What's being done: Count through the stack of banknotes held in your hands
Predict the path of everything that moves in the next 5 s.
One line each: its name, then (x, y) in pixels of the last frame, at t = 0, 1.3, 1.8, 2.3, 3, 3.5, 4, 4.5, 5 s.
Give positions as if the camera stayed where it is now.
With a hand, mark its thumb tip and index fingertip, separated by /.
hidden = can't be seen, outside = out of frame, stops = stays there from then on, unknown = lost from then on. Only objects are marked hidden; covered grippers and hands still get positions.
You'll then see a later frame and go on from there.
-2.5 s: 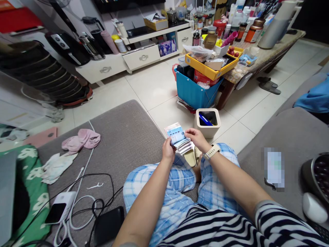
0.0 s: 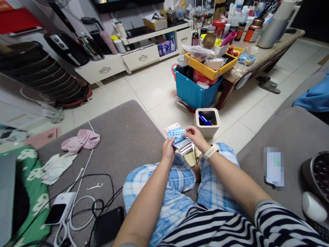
left hand: (175, 137)/(174, 136) (168, 137)/(171, 137) (165, 137)/(169, 136) unknown

